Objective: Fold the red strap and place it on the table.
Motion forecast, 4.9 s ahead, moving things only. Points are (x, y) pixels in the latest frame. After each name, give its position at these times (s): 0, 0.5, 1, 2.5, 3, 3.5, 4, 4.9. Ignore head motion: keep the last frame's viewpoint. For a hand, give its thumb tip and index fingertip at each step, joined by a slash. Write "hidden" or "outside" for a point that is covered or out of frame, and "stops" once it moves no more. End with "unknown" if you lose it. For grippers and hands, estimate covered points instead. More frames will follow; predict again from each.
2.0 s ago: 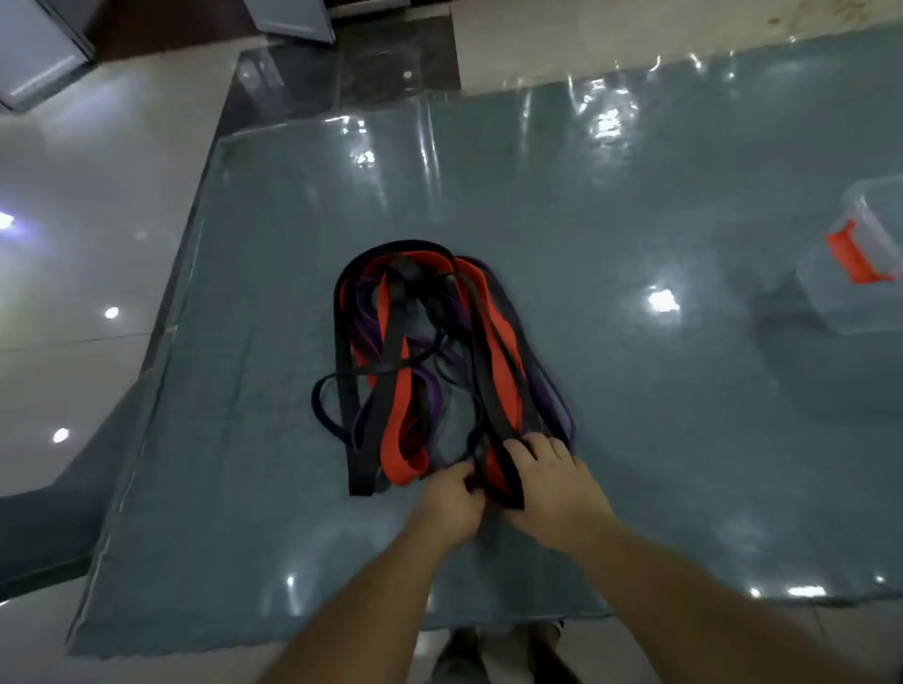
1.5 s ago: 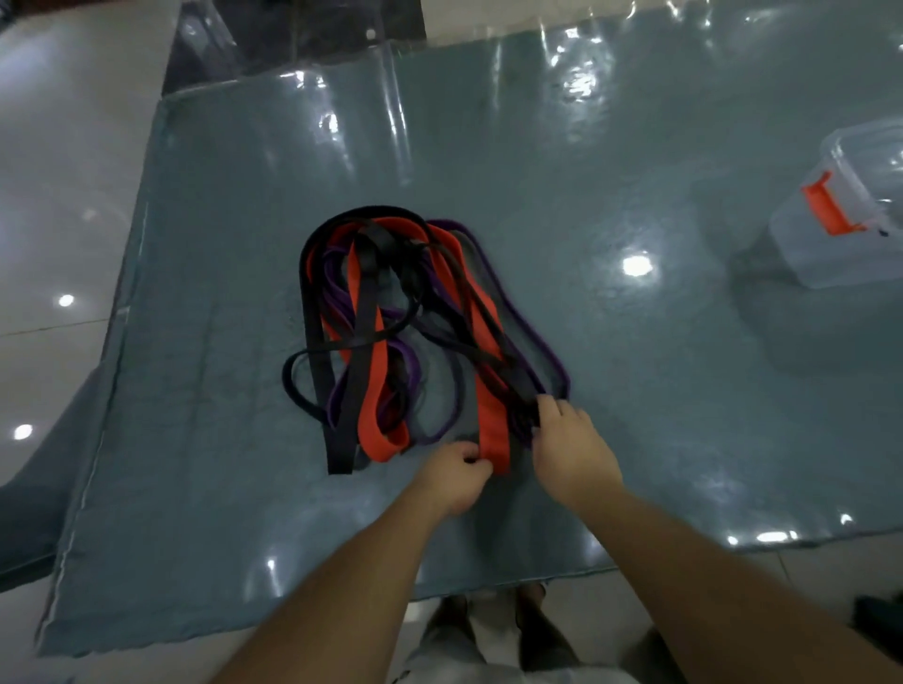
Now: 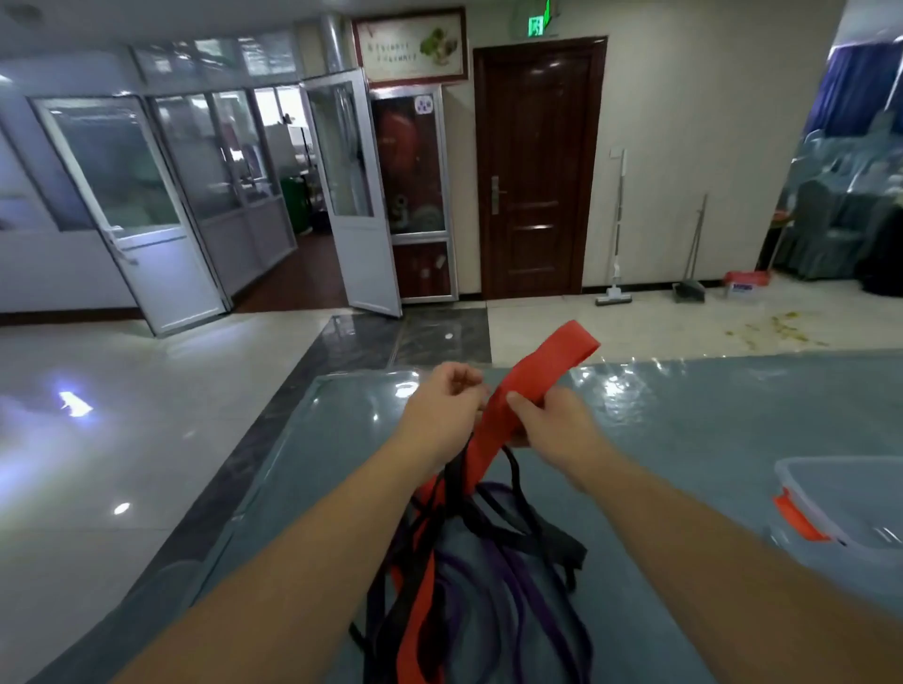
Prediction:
red strap: (494, 423) (485, 327) (450, 382) (496, 327) (473, 328) (488, 374) (486, 450) (532, 474)
wide black strap: (420, 571) (420, 571) (420, 571) (420, 571) (420, 571) (420, 571) (420, 571) (388, 579)
left hand: (481, 386)/(483, 382) (490, 402)/(492, 395) (486, 332)/(473, 337) (489, 375)/(483, 331) (469, 402)/(468, 384) (473, 344)/(467, 344) (456, 418)/(465, 435) (374, 469)/(385, 484)
right hand: (511, 395)/(505, 407) (522, 265)/(512, 270) (546, 351)/(530, 392) (544, 233)/(538, 244) (539, 318)/(533, 327) (511, 394)/(479, 406) (486, 426)/(477, 425) (553, 418)/(538, 416)

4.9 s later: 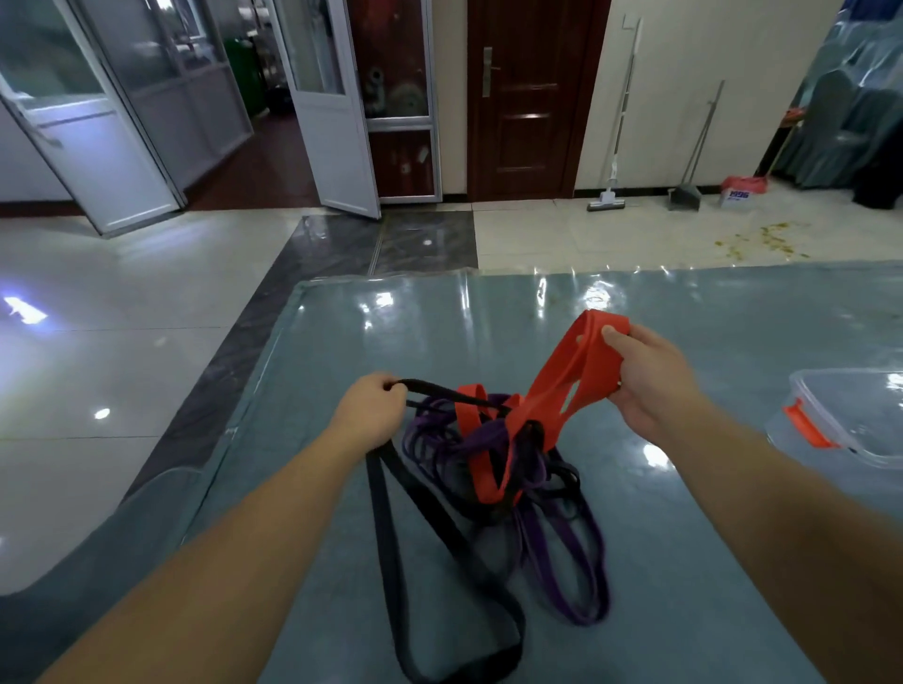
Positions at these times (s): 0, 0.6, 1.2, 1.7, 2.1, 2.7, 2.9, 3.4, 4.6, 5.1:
red strap: (557, 388) (555, 360) (552, 421) (526, 399) (529, 431) (558, 425) (567, 413) (556, 370) (613, 371) (638, 360)
wide black strap: (423, 501) (440, 544) (449, 529) (430, 520) (448, 528) (454, 536) (452, 539) (446, 546) (682, 411) (473, 528)
purple strap: (533, 508) (533, 508) (533, 508) (533, 508) (560, 530) (546, 525) (537, 523) (529, 544) stops
left hand: (392, 385)/(405, 400) (508, 444)/(527, 406) (496, 442)/(493, 422) (436, 399)/(451, 396) (452, 400)/(457, 404) (385, 418)/(401, 417) (388, 449)/(408, 438) (526, 462)/(525, 420) (448, 342)/(468, 318) (421, 398)/(430, 395)
right hand: (605, 330)/(588, 327) (582, 315)/(564, 314) (590, 381)/(596, 366) (588, 363)/(581, 347) (550, 415)/(555, 412) (664, 378)/(656, 377) (663, 332)/(651, 350) (595, 259)/(578, 268) (639, 312)/(641, 315) (677, 257)/(686, 254)

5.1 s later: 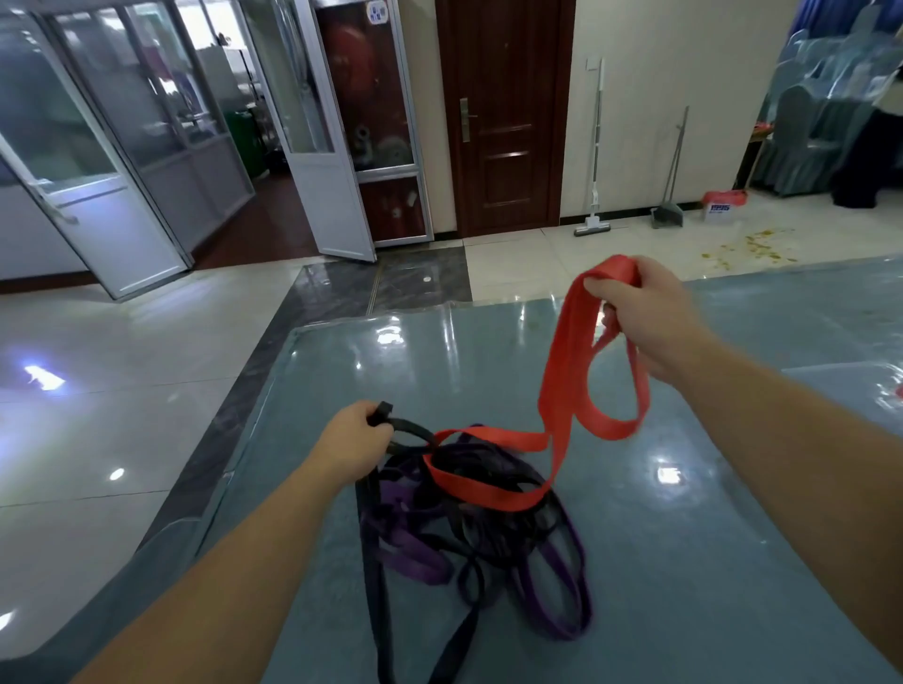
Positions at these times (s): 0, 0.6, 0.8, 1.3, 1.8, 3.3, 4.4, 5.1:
red strap: (567, 374) (570, 260) (587, 229) (665, 230) (666, 327) outside outside outside
wide black strap: (371, 522) (514, 634) (514, 634) (514, 634) (514, 634) hidden hidden hidden
left hand: (383, 425)/(393, 423) (472, 447)/(444, 412) (570, 373)/(494, 307) (540, 275)/(536, 292) (653, 140)/(674, 118) outside outside outside
right hand: (587, 280)/(595, 276) (583, 158)/(589, 137) (614, 130)/(616, 108) (760, 257)/(773, 219) (624, 389)/(653, 343) outside outside outside

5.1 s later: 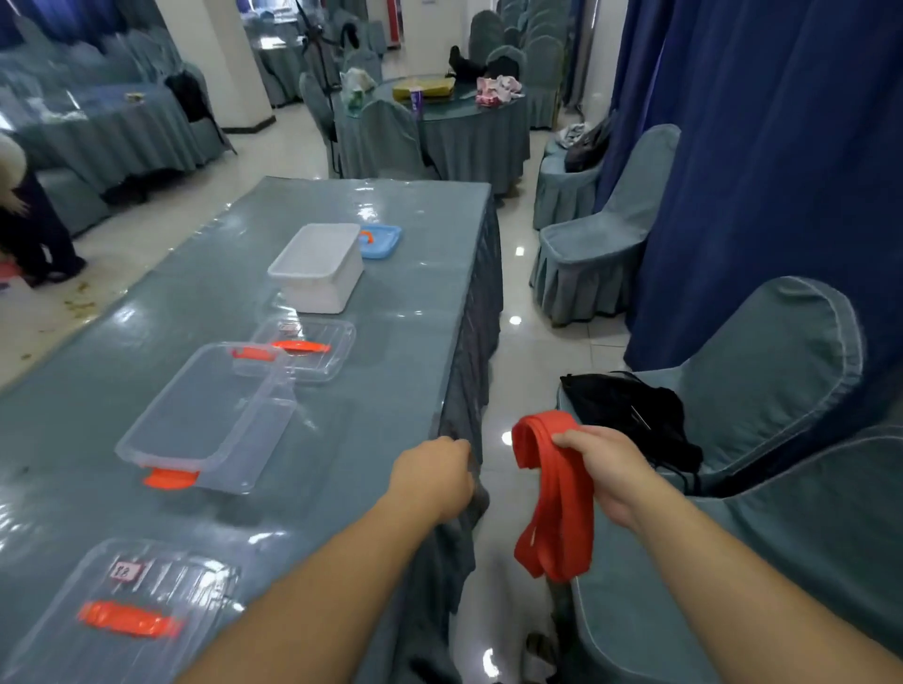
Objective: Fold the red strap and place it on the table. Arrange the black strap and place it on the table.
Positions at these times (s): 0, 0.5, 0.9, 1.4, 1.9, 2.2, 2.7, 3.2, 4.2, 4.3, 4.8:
red strap: (560, 494) (571, 341) (527, 268) (467, 215) (407, 187) (401, 229) (403, 246) (408, 249) hidden hidden hidden
left hand: (463, 466)/(458, 461) (484, 340)/(476, 341) (465, 274)/(460, 275) (413, 257)/(408, 259) (387, 259)/(380, 266) (392, 284)/(386, 292) (401, 307)/(394, 316) (386, 316)/(376, 328) (382, 624)/(375, 651) outside outside
right hand: (556, 441)/(549, 446) (562, 311)/(560, 315) (523, 249)/(523, 253) (456, 198)/(455, 200) (395, 190)/(399, 192) (394, 270)/(400, 269) (400, 283)/(394, 285) (393, 295)/(379, 302) (311, 579)/(256, 618) (295, 636)/outside outside

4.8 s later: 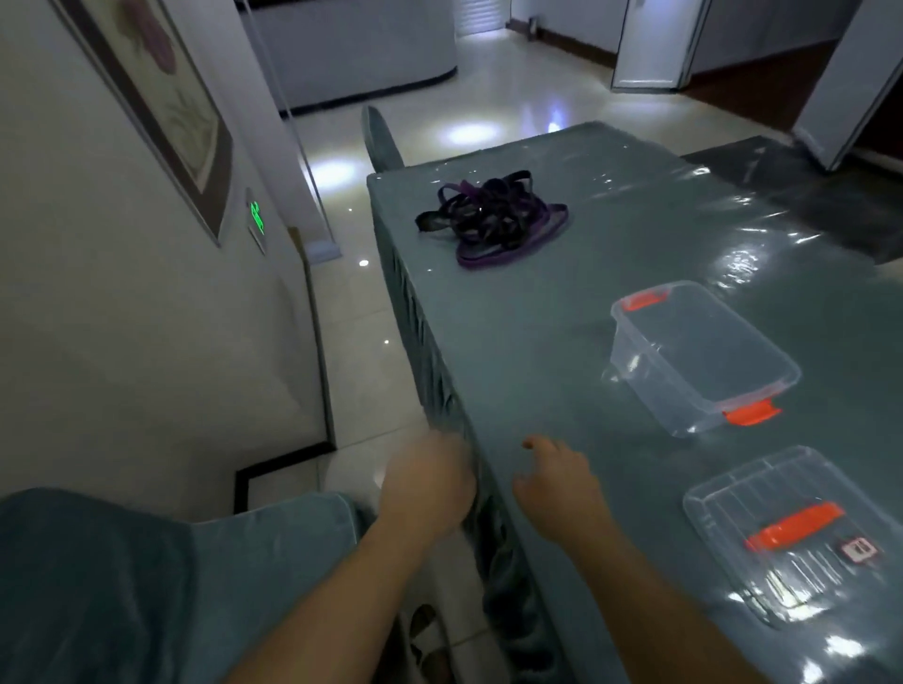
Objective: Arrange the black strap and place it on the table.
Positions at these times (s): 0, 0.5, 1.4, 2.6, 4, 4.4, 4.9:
wide black strap: (477, 214) (477, 214) (477, 214) (445, 231) (496, 164) (511, 80) (549, 57)
left hand: (468, 465)/(461, 451) (363, 357)/(360, 349) (344, 224)/(342, 219) (409, 196)/(413, 198) (463, 105)/(470, 105) outside (480, 0)/outside
right hand: (517, 475)/(527, 441) (408, 328)/(421, 306) (392, 226)/(400, 216) (439, 202)/(452, 201) (458, 136)/(477, 131) (464, 57)/(494, 49) outside

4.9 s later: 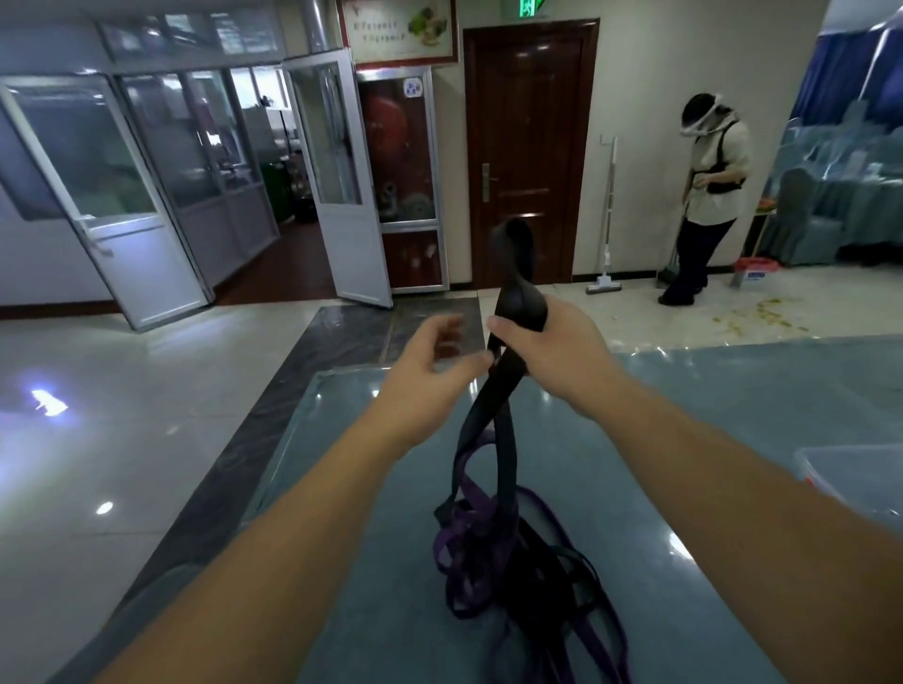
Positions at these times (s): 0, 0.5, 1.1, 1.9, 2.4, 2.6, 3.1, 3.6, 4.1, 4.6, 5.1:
wide black strap: (508, 360) (536, 327) (510, 368) (555, 398) (516, 382) (520, 377) (553, 363) (584, 399) (596, 404) (639, 452) (647, 460)
thin black strap: (547, 585) (547, 585) (547, 585) (547, 585) (547, 585) (547, 585) (547, 585) (526, 576) (566, 594) (500, 587) (508, 526)
left hand: (494, 353)/(469, 318) (499, 342)/(508, 330) (535, 302)/(544, 318) (556, 387)/(570, 394) (553, 306)/(566, 312) (570, 285)/(582, 288) (595, 276)/(591, 264) (539, 512)/(524, 526) (582, 541)/(582, 550) (549, 561)/(532, 510) (571, 467)/(573, 451)
right hand: (491, 318)/(496, 316) (547, 251)/(551, 257) (550, 285)/(522, 319) (563, 293)/(552, 297) (606, 340)/(599, 347) (608, 333)/(598, 323) (534, 395)/(532, 390) (594, 361)/(587, 381) (620, 382)/(609, 401) (660, 428)/(655, 449) (653, 446)/(652, 467)

